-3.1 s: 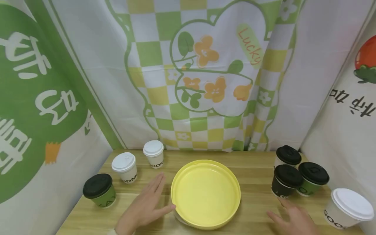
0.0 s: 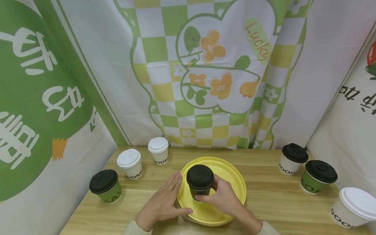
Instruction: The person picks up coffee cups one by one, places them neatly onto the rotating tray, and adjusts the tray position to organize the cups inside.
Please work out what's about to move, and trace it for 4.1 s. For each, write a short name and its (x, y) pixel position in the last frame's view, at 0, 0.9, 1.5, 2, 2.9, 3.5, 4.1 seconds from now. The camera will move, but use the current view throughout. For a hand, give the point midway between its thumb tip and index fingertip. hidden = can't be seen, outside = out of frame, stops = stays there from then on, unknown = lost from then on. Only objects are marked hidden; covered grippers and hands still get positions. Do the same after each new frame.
black cup with black lid: (200, 182) (190, 187) (190, 188) (190, 188) (190, 188) (190, 188) (188, 183)
white cup with black lid: (293, 159) (293, 159) (293, 159) (293, 159) (293, 159) (292, 157) (283, 157)
right hand: (192, 185) (184, 189) (224, 171) (266, 167) (282, 163) (283, 161) (270, 160)

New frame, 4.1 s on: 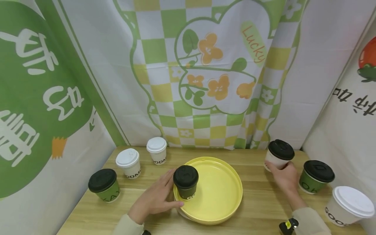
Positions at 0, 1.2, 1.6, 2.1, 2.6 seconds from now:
black cup with black lid: (186, 182) (187, 173) (189, 169) stops
white cup with black lid: (278, 156) (213, 185) (196, 190) (191, 192) (192, 191)
right hand: (267, 160) (202, 189) (188, 193) (183, 193) (183, 194)

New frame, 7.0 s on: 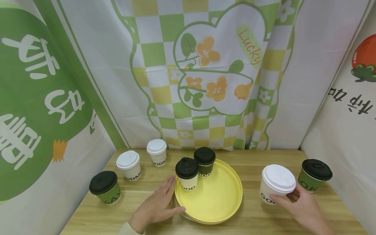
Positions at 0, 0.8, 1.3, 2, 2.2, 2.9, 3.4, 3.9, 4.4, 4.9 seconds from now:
black cup with black lid: (204, 162) (204, 162) (204, 162) (204, 162) (204, 162) (204, 162) (209, 162) (216, 164) (222, 167) (229, 173)
white cup with black lid: (187, 174) (187, 174) (187, 174) (187, 174) (187, 174) (187, 174) (190, 167) (195, 163) (200, 164) (209, 163)
white cup with white lid: (276, 185) (210, 190) (198, 195) (196, 196) (196, 196) (195, 195) (192, 192) (188, 186) (188, 181) (190, 172)
right hand: (270, 184) (204, 191) (193, 195) (191, 195) (194, 195) (273, 191) (305, 193) (309, 184) (301, 179) (302, 174)

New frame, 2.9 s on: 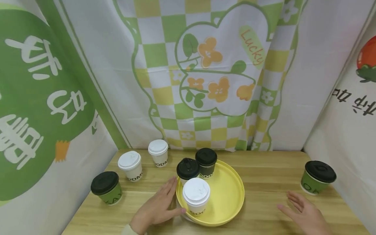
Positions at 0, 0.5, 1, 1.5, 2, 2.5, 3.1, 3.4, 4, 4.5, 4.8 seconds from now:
black cup with black lid: (206, 163) (211, 163) (217, 165) (223, 168) (231, 175) stops
white cup with black lid: (188, 172) (191, 168) (196, 164) (202, 165) (211, 164) stops
white cup with white lid: (196, 196) (193, 193) (189, 188) (189, 182) (192, 174) (192, 170) stops
green cup with black lid: (317, 178) (317, 178) (317, 178) (319, 179) (318, 178) (306, 180) (277, 186) (257, 189) (220, 188) (197, 191) (194, 193)
right hand: (275, 193) (308, 195) (312, 186) (304, 181) (305, 176) (295, 178) (264, 187) (244, 189) (209, 190) (188, 193) (185, 194)

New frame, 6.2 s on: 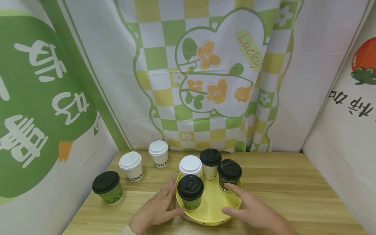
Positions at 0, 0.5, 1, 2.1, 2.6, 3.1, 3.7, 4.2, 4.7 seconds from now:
black cup with black lid: (229, 176) (229, 176) (229, 176) (229, 176) (229, 176) (230, 178) (232, 183) (231, 186) (230, 190)
white cup with black lid: (210, 164) (210, 164) (210, 164) (210, 164) (210, 164) (212, 165) (218, 166) (221, 166) (224, 167)
white cup with white lid: (190, 168) (190, 168) (190, 168) (190, 168) (190, 168) (193, 168) (197, 165) (200, 165) (203, 164)
green cup with black lid: (191, 193) (191, 193) (191, 193) (191, 193) (191, 193) (189, 191) (187, 185) (187, 182) (187, 178)
green cup with black lid: (109, 188) (109, 188) (109, 188) (109, 188) (109, 188) (109, 188) (112, 189) (119, 189) (141, 185)
left hand: (176, 192) (176, 192) (176, 191) (117, 164) (93, 182) (108, 183) (112, 184) (120, 184) (142, 181)
right hand: (216, 193) (231, 188) (229, 185) (227, 187) (227, 187) (226, 188) (224, 192) (229, 189) (225, 194)

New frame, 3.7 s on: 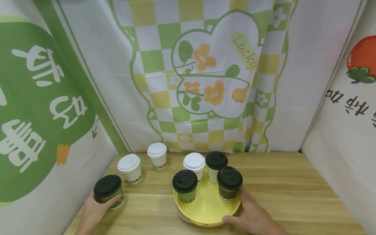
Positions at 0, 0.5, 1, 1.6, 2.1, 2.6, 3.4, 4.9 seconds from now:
black cup with black lid: (229, 184) (229, 187) (227, 191) (220, 199) (218, 201) stops
white cup with black lid: (216, 166) (219, 167) (222, 168) (228, 176) (230, 180) stops
white cup with white lid: (194, 166) (197, 166) (201, 165) (210, 165) (214, 165) stops
green cup with black lid: (186, 187) (185, 183) (186, 179) (190, 171) (193, 165) stops
green cup with black lid: (110, 192) (117, 191) (139, 187) (169, 186) (184, 185) (192, 188) (197, 187) (204, 183)
left hand: (110, 187) (119, 187) (141, 183) (169, 181) (183, 180) (190, 183) (195, 185) (186, 186)
right hand: (222, 193) (227, 189) (224, 195) (230, 194) (226, 193) (227, 194) (226, 194) (224, 195)

